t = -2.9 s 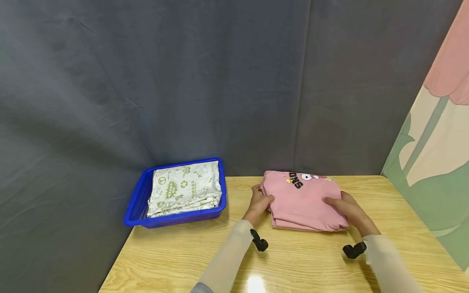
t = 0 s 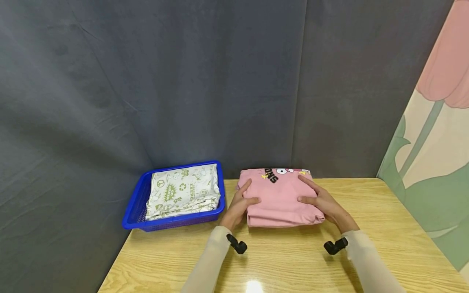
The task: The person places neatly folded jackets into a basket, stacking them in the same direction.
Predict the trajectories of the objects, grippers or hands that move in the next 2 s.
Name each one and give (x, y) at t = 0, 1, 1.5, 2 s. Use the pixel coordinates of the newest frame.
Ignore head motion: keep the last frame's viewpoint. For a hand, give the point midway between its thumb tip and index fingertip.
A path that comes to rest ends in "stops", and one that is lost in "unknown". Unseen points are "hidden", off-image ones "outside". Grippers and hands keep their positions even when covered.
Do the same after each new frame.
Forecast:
folded pink jacket with cartoon print: (280, 198) (276, 184) (263, 179) hidden
left hand: (261, 189) (254, 175) (242, 169) unknown
right hand: (303, 187) (301, 174) (288, 168) unknown

